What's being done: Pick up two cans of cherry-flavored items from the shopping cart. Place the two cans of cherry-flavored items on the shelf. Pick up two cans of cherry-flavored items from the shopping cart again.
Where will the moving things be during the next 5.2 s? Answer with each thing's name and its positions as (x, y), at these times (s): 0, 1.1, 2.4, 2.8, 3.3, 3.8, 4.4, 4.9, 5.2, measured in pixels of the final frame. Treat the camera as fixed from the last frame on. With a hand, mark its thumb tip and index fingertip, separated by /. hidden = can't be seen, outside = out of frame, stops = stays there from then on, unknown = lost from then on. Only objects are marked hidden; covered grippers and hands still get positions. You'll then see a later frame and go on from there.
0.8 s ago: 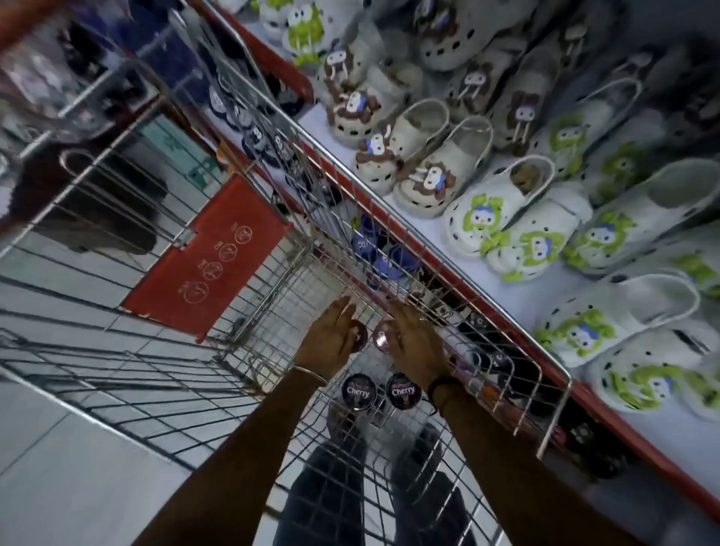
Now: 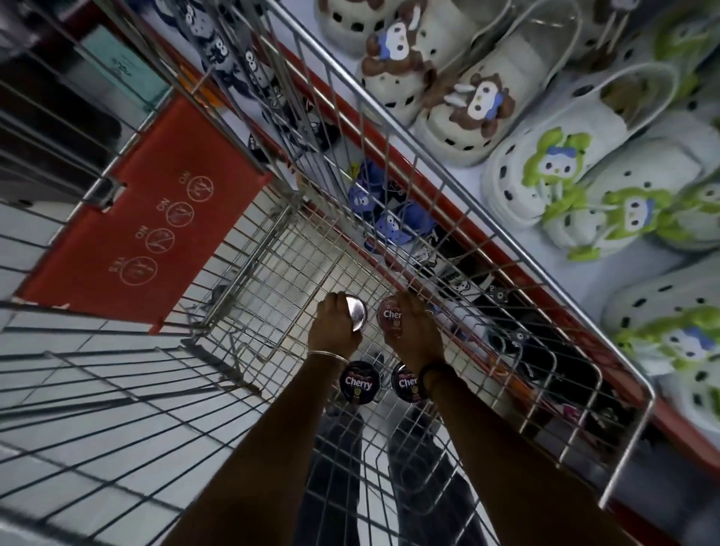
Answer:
reddish-brown Cherry polish tin: (352, 312) (500, 259) hidden hidden hidden hidden hidden hidden hidden
reddish-brown Cherry polish tin: (391, 314) outside hidden hidden hidden hidden hidden hidden hidden
left hand: (357, 334)/(343, 298) (535, 364)/(493, 195) unknown
right hand: (385, 335)/(394, 296) (672, 453)/outside unknown

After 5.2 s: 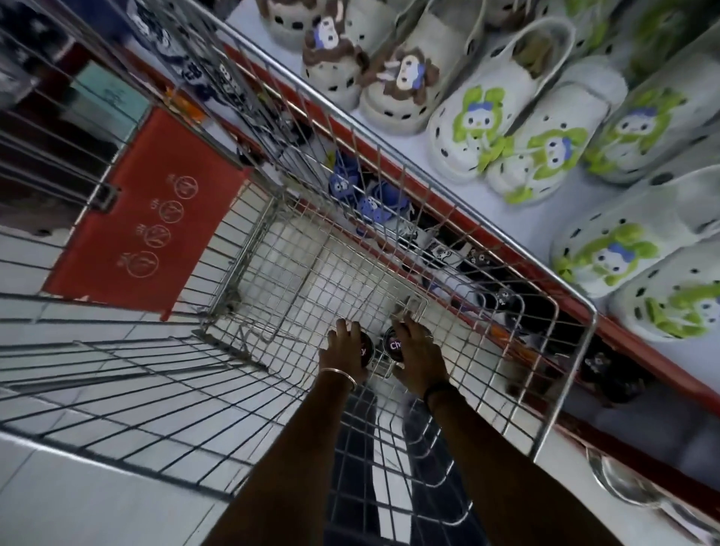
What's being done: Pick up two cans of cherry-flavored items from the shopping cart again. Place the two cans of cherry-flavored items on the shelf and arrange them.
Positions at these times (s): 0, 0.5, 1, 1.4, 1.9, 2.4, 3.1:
black Cherry polish tin: (363, 348) (359, 338) (373, 313) (521, 272) hidden hidden hidden
black Cherry polish tin: (395, 344) (399, 335) (441, 318) outside hidden hidden hidden
left hand: (369, 377)/(354, 326) (360, 367)/(350, 320) (377, 340)/(357, 277) (519, 317)/(490, 222) unknown
right hand: (394, 368)/(395, 320) (396, 355)/(399, 311) (426, 348)/(444, 279) (672, 357)/outside unknown

